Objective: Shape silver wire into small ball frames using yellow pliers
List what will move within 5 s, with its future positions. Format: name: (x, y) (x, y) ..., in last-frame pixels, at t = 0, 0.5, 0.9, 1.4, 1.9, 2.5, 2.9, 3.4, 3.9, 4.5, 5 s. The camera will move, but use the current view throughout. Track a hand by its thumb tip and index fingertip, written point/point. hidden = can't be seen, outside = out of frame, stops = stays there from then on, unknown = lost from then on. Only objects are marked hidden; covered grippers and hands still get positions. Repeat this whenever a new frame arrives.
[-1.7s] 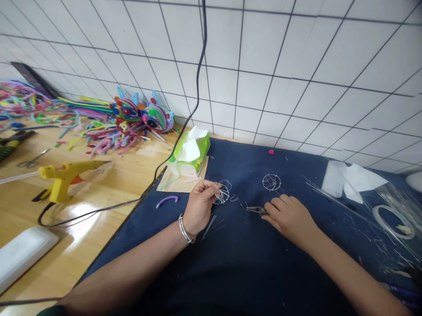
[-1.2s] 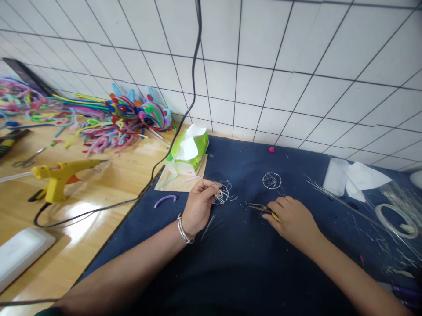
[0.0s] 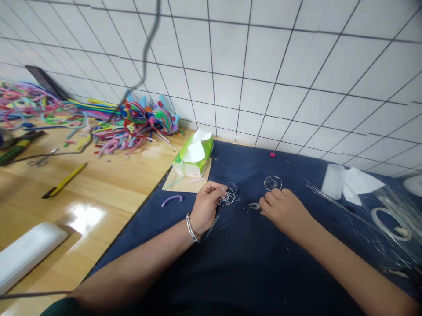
yellow-handled pliers: (259, 206) (265, 214) (264, 213) (265, 220) (267, 219) stops
silver wire ball frame: (228, 195) (229, 198) (228, 199) (230, 201) (239, 211) (242, 211) (243, 213) (244, 215) (244, 216) (245, 217) (246, 219)
small bent silver wire piece: (246, 208) (248, 210) (247, 209) (247, 210) (253, 206) (255, 208) stops
left hand: (226, 189)/(224, 190) (227, 191)/(225, 192) (227, 192)/(225, 192) (230, 195)/(227, 196) (238, 204)/(235, 205) (234, 201)/(234, 204) (238, 203)/(236, 205) (237, 200)/(238, 205) (237, 199)/(239, 205) (239, 201)/(241, 206) (240, 205)/(242, 208)
right hand: (266, 207)/(265, 206) (266, 216)/(274, 223) (263, 215)/(270, 222) (268, 227)/(269, 229) stops

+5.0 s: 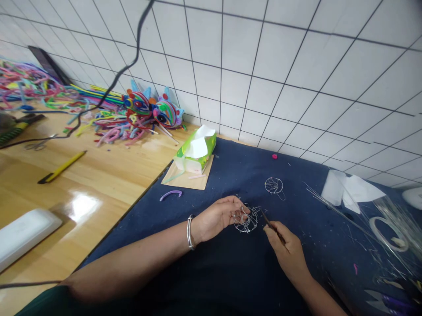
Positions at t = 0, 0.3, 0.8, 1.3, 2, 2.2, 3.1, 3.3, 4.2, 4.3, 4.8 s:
silver wire ball frame: (247, 219) (246, 219) (246, 219) (248, 228) (250, 225) (249, 227) (249, 227) (249, 227) (250, 235) (250, 237) (252, 239)
small bent silver wire piece: (257, 210) (257, 210) (259, 208) (259, 208) (258, 208) (259, 209) (258, 208) (258, 208) (256, 203) stops
left hand: (241, 205)/(243, 208) (241, 204)/(243, 208) (241, 205)/(243, 207) (242, 211)/(245, 209) (249, 224)/(256, 218) (247, 221)/(254, 216) (247, 222)/(253, 214) (248, 222)/(253, 215) (250, 230)/(257, 220) (251, 232)/(258, 223) (252, 233)/(258, 225)

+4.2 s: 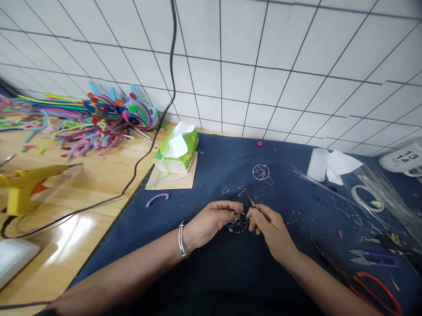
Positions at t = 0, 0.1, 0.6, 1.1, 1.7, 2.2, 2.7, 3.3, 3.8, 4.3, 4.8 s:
silver wire ball frame: (238, 222) (238, 224) (240, 225) (240, 226) (239, 222) (242, 226) (246, 229) stops
small bent silver wire piece: (241, 191) (242, 190) (243, 189) (243, 189) (241, 193) (248, 187) stops
left hand: (238, 218)/(243, 208) (239, 220)/(244, 210) (240, 220)/(245, 212) (239, 221)/(245, 212) (237, 215)/(243, 206) (239, 222)/(246, 210) (246, 225)/(249, 215) (246, 225)/(248, 217) (246, 227)/(248, 219) (243, 230)/(248, 219) (241, 232)/(248, 219)

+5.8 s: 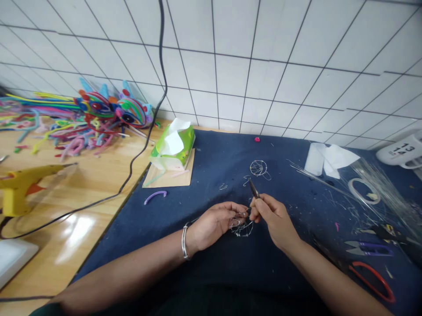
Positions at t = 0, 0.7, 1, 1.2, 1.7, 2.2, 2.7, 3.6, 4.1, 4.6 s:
yellow-handled pliers: (256, 193) (256, 195) (257, 194) (257, 194) (255, 195) (261, 194) (259, 199) (260, 197) (261, 197) (264, 195)
silver wire ball frame: (242, 225) (243, 225) (244, 225) (243, 225) (243, 226) (240, 220) (243, 216) stops
small bent silver wire piece: (247, 180) (247, 181) (248, 181) (247, 181) (244, 181) (252, 180) (249, 186) (251, 183) (251, 183) (256, 181)
left hand: (237, 214)/(245, 211) (239, 218)/(244, 211) (240, 219)/(243, 212) (240, 219)/(243, 212) (244, 222)/(243, 217) (240, 209)/(238, 209) stops
right hand: (257, 201)/(251, 206) (258, 202)/(252, 207) (259, 202)/(252, 208) (259, 201)/(252, 207) (255, 202)/(250, 207) (262, 201)/(256, 207) (260, 206)/(254, 211) (262, 204)/(255, 210) (262, 204)/(255, 209) (266, 202)/(259, 208)

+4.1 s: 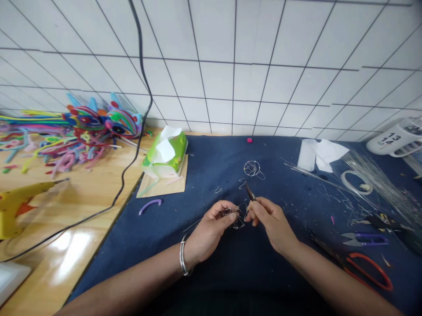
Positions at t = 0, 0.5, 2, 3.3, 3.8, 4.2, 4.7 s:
yellow-handled pliers: (253, 197) (256, 195) (254, 206) (249, 208) (250, 209) (252, 208) (259, 203)
silver wire ball frame: (238, 218) (238, 218) (226, 210) (219, 202) (220, 201) (221, 198) (231, 201)
small bent silver wire piece: (242, 183) (246, 182) (236, 197) hidden (230, 202) (234, 202) (241, 197)
left hand: (236, 215)/(236, 210) (233, 213)/(233, 211) (223, 206)/(223, 200) (217, 201)/(216, 194) (218, 202)/(219, 197) (222, 202)/(223, 197) (222, 204)/(227, 190)
right hand: (254, 204)/(248, 209) (257, 201)/(251, 208) (254, 213)/(253, 212) (251, 214)/(254, 213) (252, 213)/(253, 215) (255, 212)/(261, 221) (262, 208)/(265, 217)

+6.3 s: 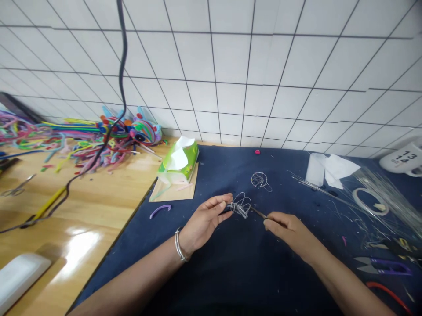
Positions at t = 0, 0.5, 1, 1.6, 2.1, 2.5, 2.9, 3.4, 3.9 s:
yellow-handled pliers: (265, 217) (264, 220) (261, 223) (259, 221) (259, 219) (258, 223) (257, 224) (256, 224) (254, 227)
silver wire ball frame: (241, 206) (242, 215) (232, 229) (231, 230) (242, 230) (238, 237) (233, 239) stops
left hand: (224, 203)/(230, 198) (235, 225)/(240, 201) (235, 225)/(242, 216) (237, 224)/(239, 219) (237, 222)/(237, 223) (237, 224)/(238, 226) (236, 226)/(237, 228) (235, 223)/(236, 229) (234, 219)/(234, 226)
right hand: (268, 221)/(273, 233) (265, 225)/(271, 236) (262, 228)/(269, 238) (261, 227)/(265, 233) (262, 224)/(264, 231) (261, 227)/(265, 233) (262, 229)/(263, 227) (259, 230)/(261, 227) (258, 233)/(259, 229)

